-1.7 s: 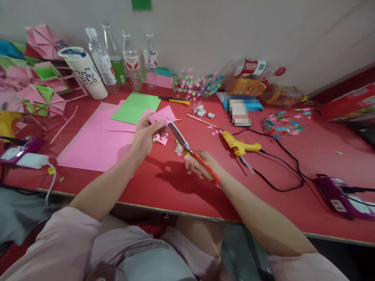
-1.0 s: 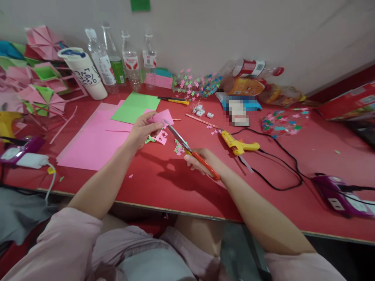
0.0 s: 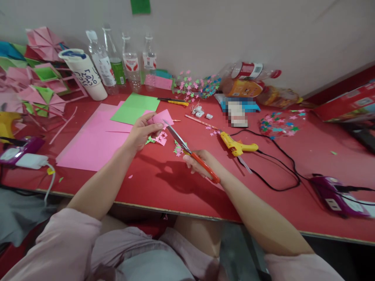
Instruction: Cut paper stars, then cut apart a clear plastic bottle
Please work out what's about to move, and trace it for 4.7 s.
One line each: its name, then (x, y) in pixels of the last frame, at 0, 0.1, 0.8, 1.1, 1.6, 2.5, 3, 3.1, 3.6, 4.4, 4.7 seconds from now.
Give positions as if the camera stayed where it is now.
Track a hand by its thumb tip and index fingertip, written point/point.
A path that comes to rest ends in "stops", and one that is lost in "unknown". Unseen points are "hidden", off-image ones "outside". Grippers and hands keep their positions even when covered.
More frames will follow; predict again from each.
left hand: (165, 125)/(159, 124) (165, 125)/(160, 124) (170, 122)/(164, 125) (170, 122)/(165, 125) (171, 123)/(165, 125) (171, 123)/(165, 127) (168, 124)/(162, 124) (167, 123)/(161, 125) (173, 128)/(172, 132) (161, 115)/(159, 121) (161, 117)/(156, 123)

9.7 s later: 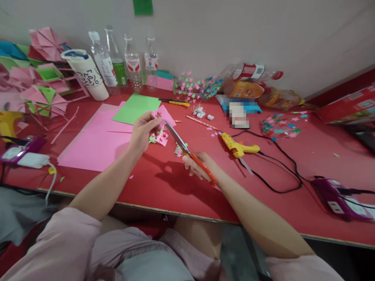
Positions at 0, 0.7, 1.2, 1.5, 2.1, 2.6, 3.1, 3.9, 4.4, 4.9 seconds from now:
left hand: (161, 119)/(157, 124) (166, 122)/(163, 125) (167, 123)/(163, 126) (167, 122)/(163, 126) (168, 124)/(164, 127) (163, 123)/(160, 126) (166, 122)/(161, 128) (162, 115)/(159, 122) (162, 118)/(158, 123) (162, 119)/(159, 123)

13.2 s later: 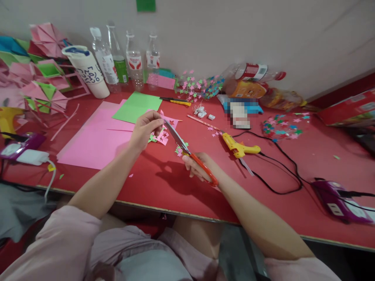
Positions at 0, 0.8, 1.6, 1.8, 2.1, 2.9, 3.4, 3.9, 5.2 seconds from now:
small pink paper piece: (170, 123) (172, 120) (173, 118) (173, 118) (173, 118) (173, 120) (173, 120) (164, 115) (167, 113)

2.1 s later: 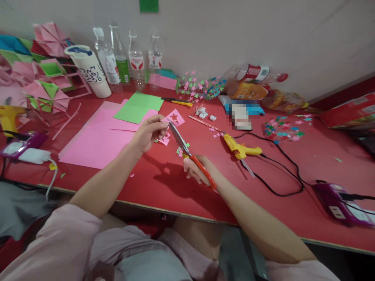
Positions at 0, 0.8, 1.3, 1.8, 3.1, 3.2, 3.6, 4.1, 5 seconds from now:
small pink paper piece: (175, 119) (174, 121) (175, 121) (166, 115) stops

